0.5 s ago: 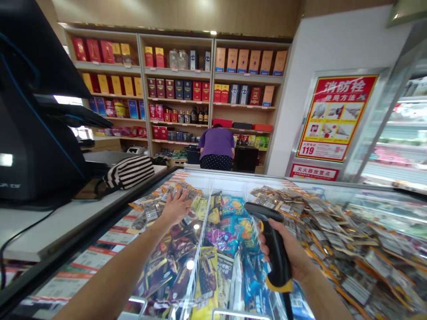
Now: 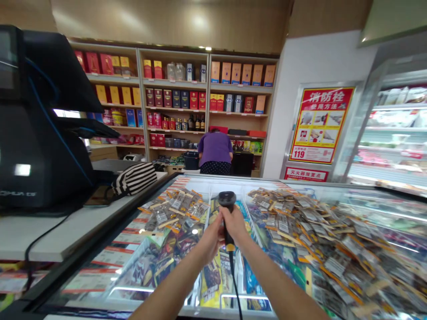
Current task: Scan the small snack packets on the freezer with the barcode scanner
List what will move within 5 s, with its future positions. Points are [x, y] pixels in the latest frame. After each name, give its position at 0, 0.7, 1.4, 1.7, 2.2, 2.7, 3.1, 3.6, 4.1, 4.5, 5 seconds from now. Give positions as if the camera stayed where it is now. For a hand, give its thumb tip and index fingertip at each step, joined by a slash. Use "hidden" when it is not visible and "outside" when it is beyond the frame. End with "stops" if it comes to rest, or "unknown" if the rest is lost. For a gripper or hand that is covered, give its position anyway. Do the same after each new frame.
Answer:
black and yellow barcode scanner: [228, 218] [194, 214] [187, 215] [193, 226] [195, 225] [196, 227] [194, 225] [184, 217] [168, 214] [128, 224] [166, 226]
small clear snack packet with orange edges: hidden [257, 194] [239, 197] [247, 197] [245, 198] [245, 199] [245, 200] [228, 203] [211, 206] [195, 208] [201, 207]
left hand: [221, 213]/[232, 221] [192, 203]/[198, 214] [187, 203]/[197, 210] [195, 213]/[201, 226] [198, 215]/[201, 228] [199, 216]/[204, 226] [197, 212]/[201, 223] [186, 203]/[191, 212] [171, 201]/[176, 211] [137, 209]/[138, 222] [173, 212]/[175, 227]
right hand: [224, 206]/[224, 207] [264, 198]/[265, 198] [246, 200]/[247, 201] [252, 204]/[255, 205] [251, 205]/[253, 205] stops

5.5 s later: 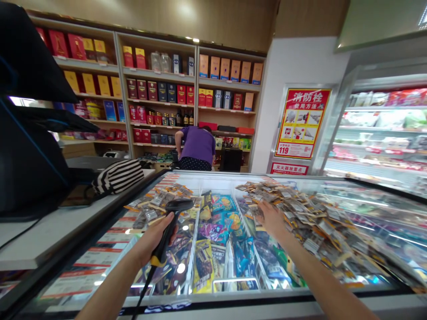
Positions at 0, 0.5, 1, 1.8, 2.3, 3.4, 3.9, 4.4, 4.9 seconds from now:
black and yellow barcode scanner: [168, 228] [157, 235] [167, 240] [168, 240] [124, 235] [161, 237] [167, 238] [163, 251] [163, 248]
small clear snack packet with orange edges: [254, 213] [247, 211] [240, 209] [229, 206] hidden [183, 222] hidden hidden hidden
small clear snack packet with orange edges: hidden hidden hidden hidden hidden [238, 223] [235, 221] [238, 206] [241, 206]
left hand: [175, 214]/[179, 226] [164, 218]/[168, 232] [174, 222]/[182, 233] [175, 222]/[184, 232] [133, 218]/[139, 228] [167, 220]/[173, 231] [172, 220]/[180, 230] [170, 231]/[177, 247] [170, 229]/[180, 238]
right hand: [259, 216]/[259, 206] [249, 211]/[250, 208] unknown

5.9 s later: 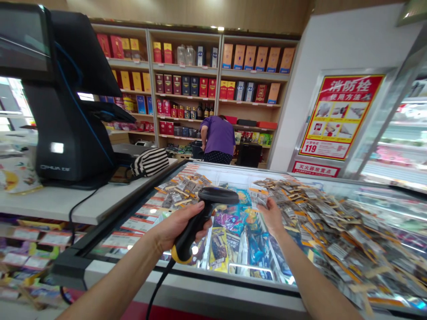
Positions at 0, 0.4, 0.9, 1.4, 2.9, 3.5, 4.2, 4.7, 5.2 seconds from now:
black and yellow barcode scanner: [198, 219] [175, 209] [162, 203] [184, 205] [199, 221] [192, 215] [158, 212] [161, 216] [187, 219]
small clear snack packet with orange edges: [260, 198] [252, 198] [212, 196] [214, 197] hidden hidden hidden hidden hidden
small clear snack packet with orange edges: hidden hidden hidden hidden [254, 199] [254, 197] [233, 194] [219, 192] hidden
left hand: [202, 204]/[211, 216] [181, 195]/[186, 208] [165, 190]/[172, 197] [186, 194]/[193, 202] [203, 207]/[212, 217] [195, 200]/[205, 210] [163, 197]/[172, 207] [163, 203]/[170, 212] [192, 206]/[196, 217]
right hand: [258, 205]/[260, 198] [252, 204]/[257, 194] [218, 197]/[218, 190] [261, 208]/[261, 205] [255, 201]/[259, 199] [254, 202]/[258, 200] unknown

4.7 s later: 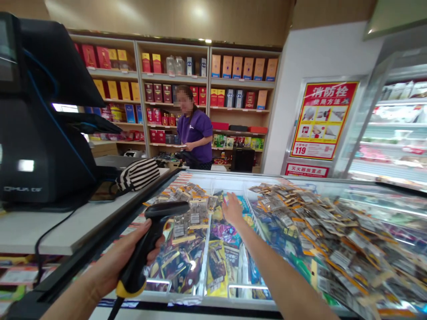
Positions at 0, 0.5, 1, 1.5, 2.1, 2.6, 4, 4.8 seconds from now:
black and yellow barcode scanner: [148, 242] [179, 243] [183, 240] [194, 244] [192, 240] [149, 238] [170, 240] [172, 245]
left hand: [151, 225]/[160, 235] [184, 225]/[190, 238] [187, 222]/[195, 233] [198, 223]/[207, 235] [199, 225]/[206, 236] [157, 221]/[163, 233] [177, 221]/[183, 234] [178, 225]/[187, 239]
right hand: [218, 204]/[221, 194] [259, 219]/[256, 219] [259, 214]/[258, 211] stops

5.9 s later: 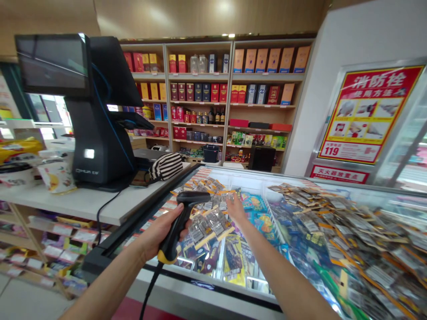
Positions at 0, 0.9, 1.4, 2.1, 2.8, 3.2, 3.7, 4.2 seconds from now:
black and yellow barcode scanner: [179, 222] [213, 224] [206, 226] [205, 230] [210, 225] [208, 223] [200, 221] [189, 223]
small clear snack packet with orange edges: hidden hidden [276, 206] [260, 203] [261, 204] [262, 202] [259, 201] [236, 197]
left hand: [184, 207]/[189, 218] [218, 209]/[225, 218] [212, 210]/[218, 220] [209, 213]/[216, 230] [216, 211]/[225, 220] [213, 209]/[221, 219] [206, 208]/[212, 219] [194, 208]/[199, 221]
right hand: [228, 199]/[230, 191] [288, 219]/[290, 216] [271, 212]/[276, 208] [259, 208]/[260, 199] [260, 207]/[263, 199] [260, 207]/[263, 198] [257, 205]/[260, 197] [234, 197]/[244, 192]

